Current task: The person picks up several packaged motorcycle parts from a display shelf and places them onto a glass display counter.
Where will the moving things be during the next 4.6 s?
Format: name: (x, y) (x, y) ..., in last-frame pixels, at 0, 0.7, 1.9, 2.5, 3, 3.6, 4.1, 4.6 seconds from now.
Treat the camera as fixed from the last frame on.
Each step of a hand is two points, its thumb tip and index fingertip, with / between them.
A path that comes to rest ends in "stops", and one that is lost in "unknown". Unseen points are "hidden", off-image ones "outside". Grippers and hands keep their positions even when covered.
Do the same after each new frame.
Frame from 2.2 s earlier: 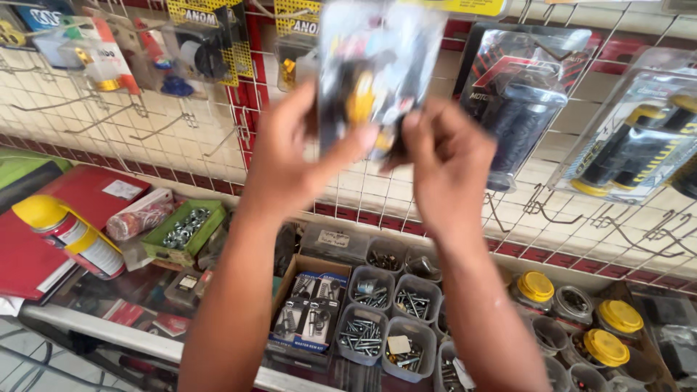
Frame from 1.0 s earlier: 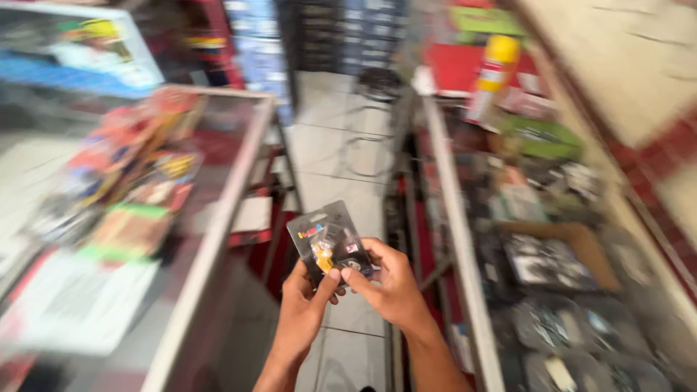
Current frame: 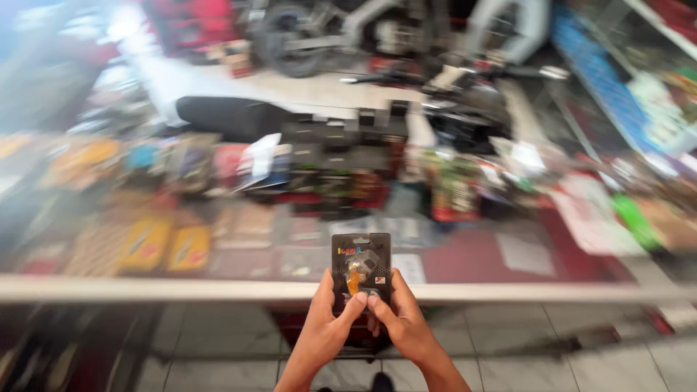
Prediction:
grey blister pack with yellow hook: (362, 272) (100, 391) outside outside outside outside outside outside
left hand: (366, 298)/(361, 278) outside/(72, 373) outside outside outside outside outside (68, 364)/(68, 354)
right hand: (373, 297)/(371, 276) (201, 357)/(181, 332) outside outside outside (6, 265)/(22, 258) (44, 274)/(58, 263) (123, 343)/(133, 331)

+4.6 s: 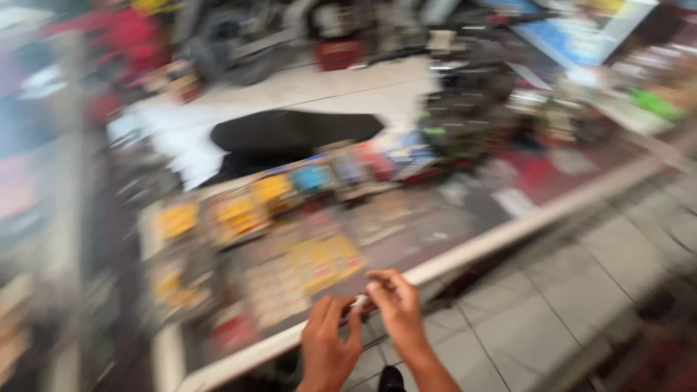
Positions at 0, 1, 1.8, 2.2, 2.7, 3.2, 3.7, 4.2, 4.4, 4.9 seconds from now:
left hand: (354, 308)/(351, 300) outside/(670, 391) outside outside outside unknown
right hand: (369, 284)/(364, 275) outside outside outside outside unknown

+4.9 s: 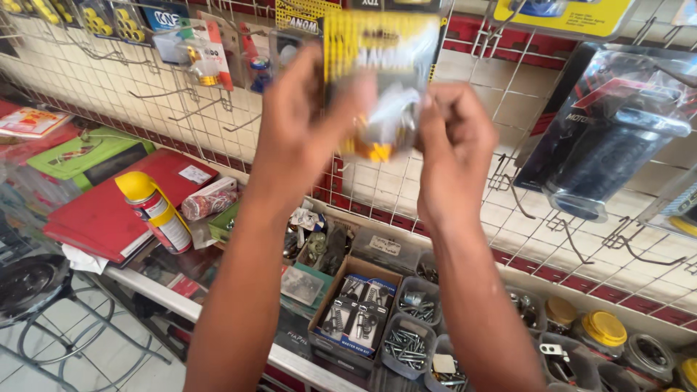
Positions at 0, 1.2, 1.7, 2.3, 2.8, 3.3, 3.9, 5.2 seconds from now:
yellow Panom pack with gold part: (380, 83) outside outside hidden hidden hidden hidden hidden
left hand: (368, 95)/(367, 69) outside unknown
right hand: (425, 103)/(418, 106) outside outside unknown

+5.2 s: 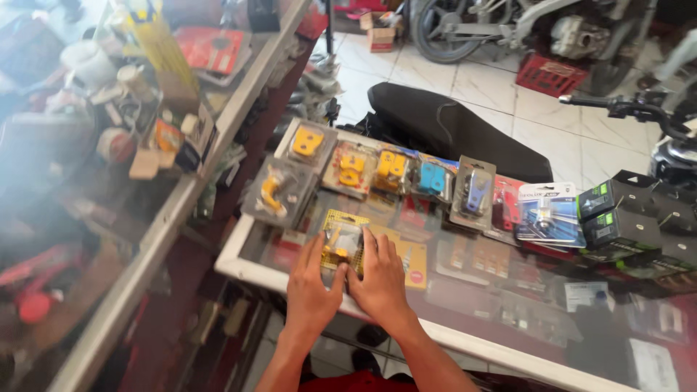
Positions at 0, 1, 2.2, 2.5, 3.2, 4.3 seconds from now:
yellow Panom pack with gold part: (344, 240) (339, 214) (363, 182) hidden hidden hidden
left hand: (343, 267)/(320, 234) (342, 277)/(335, 233) outside outside outside unknown
right hand: (348, 266)/(367, 226) (344, 242)/(372, 208) outside outside outside unknown

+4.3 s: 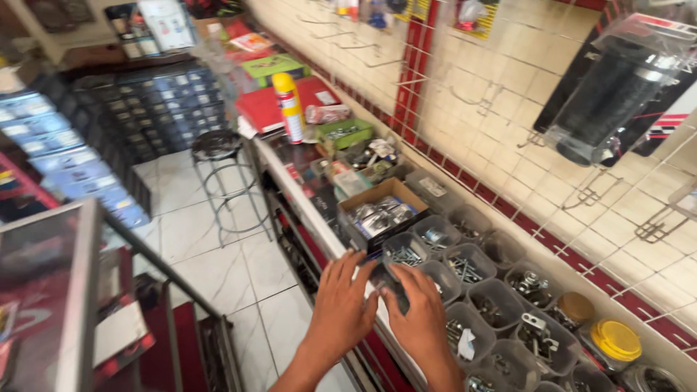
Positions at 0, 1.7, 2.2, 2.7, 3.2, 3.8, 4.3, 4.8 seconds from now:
yellow Panom pack with red part: (475, 14) outside outside outside outside outside outside outside
right hand: (386, 290)/(392, 265) (439, 1)/outside (432, 5)/outside outside outside outside outside (371, 5)/outside

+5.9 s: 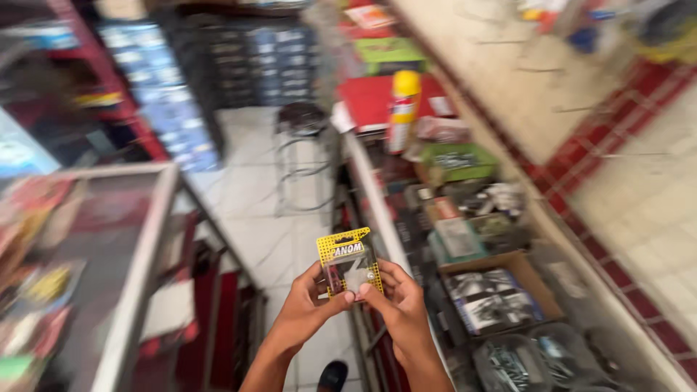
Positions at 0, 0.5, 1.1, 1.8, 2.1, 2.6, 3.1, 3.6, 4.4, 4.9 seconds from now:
yellow Panom pack with red part: (348, 266) outside hidden hidden hidden hidden hidden hidden hidden hidden
left hand: (351, 294)/(347, 265) outside unknown
right hand: (362, 286)/(367, 261) outside unknown

